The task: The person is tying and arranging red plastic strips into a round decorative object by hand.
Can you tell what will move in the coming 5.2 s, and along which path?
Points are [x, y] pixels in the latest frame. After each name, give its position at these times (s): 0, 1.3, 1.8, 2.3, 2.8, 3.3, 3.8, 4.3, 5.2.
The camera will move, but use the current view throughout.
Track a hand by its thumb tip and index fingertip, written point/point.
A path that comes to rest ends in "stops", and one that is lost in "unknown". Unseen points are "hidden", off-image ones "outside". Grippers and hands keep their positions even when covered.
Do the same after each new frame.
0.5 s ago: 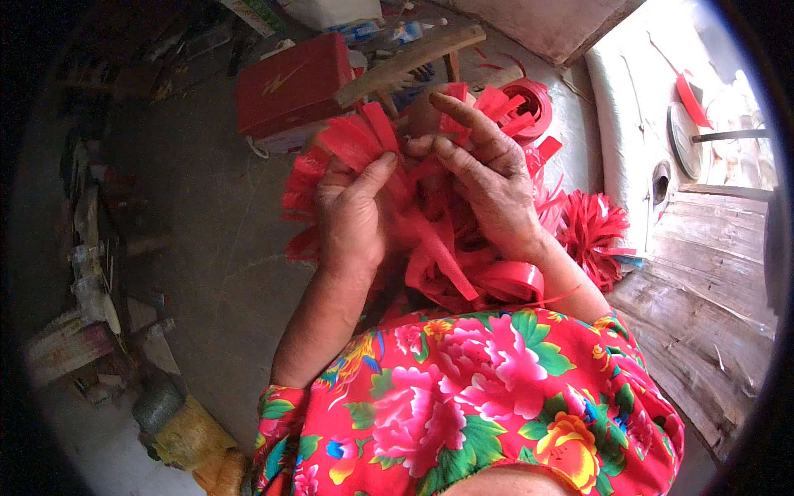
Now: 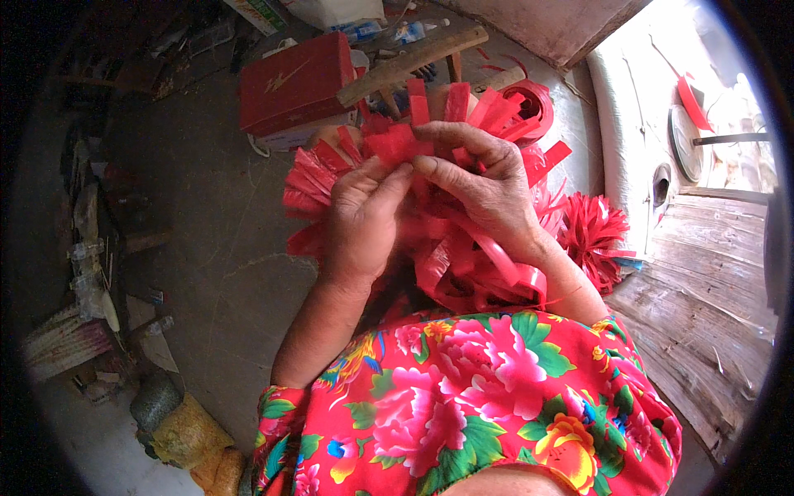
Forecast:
large bundle of red plastic strips: [432, 208] [439, 202] [439, 203] [439, 201] [442, 204] [442, 201] [440, 200] [445, 203] [462, 202]
left hand: [410, 164]/[425, 153] [435, 149]/[425, 140] [431, 157]/[434, 141] [418, 156]/[417, 133] [423, 161]/[427, 154] [412, 154]/[417, 148] [417, 160]/[423, 153] [432, 163]/[431, 157] [372, 190]/[361, 161]
right hand: [424, 164]/[419, 142] [416, 254]/[425, 239] [449, 148]/[441, 132] [456, 143]/[458, 139] [441, 151]/[440, 133] [444, 144]/[452, 155] [450, 138]/[443, 124] [437, 148]/[445, 153] [549, 127]/[545, 116]

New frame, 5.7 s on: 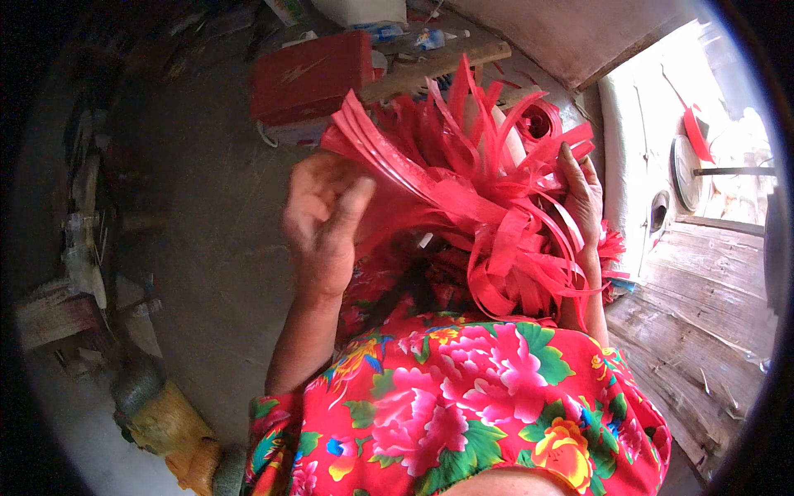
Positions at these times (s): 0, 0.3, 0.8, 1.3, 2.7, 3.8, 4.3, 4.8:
large bundle of red plastic strips: [481, 198] [478, 198] [475, 194] [477, 193] [468, 198] stops
left hand: [362, 181]/[343, 154] [404, 169]/[399, 146] [464, 158]/[448, 119] [439, 157]/[433, 125] [433, 151]/[438, 125] [433, 160]/[449, 150] [445, 162]/[450, 164] [437, 155]/[442, 160]
right hand: [571, 149]/[564, 137] [565, 152]/[561, 139] [460, 161]/[467, 133] [469, 133]/[476, 150] [465, 135]/[467, 133] [445, 149]/[448, 120] [446, 140]/[453, 118] [459, 131]/[460, 116]

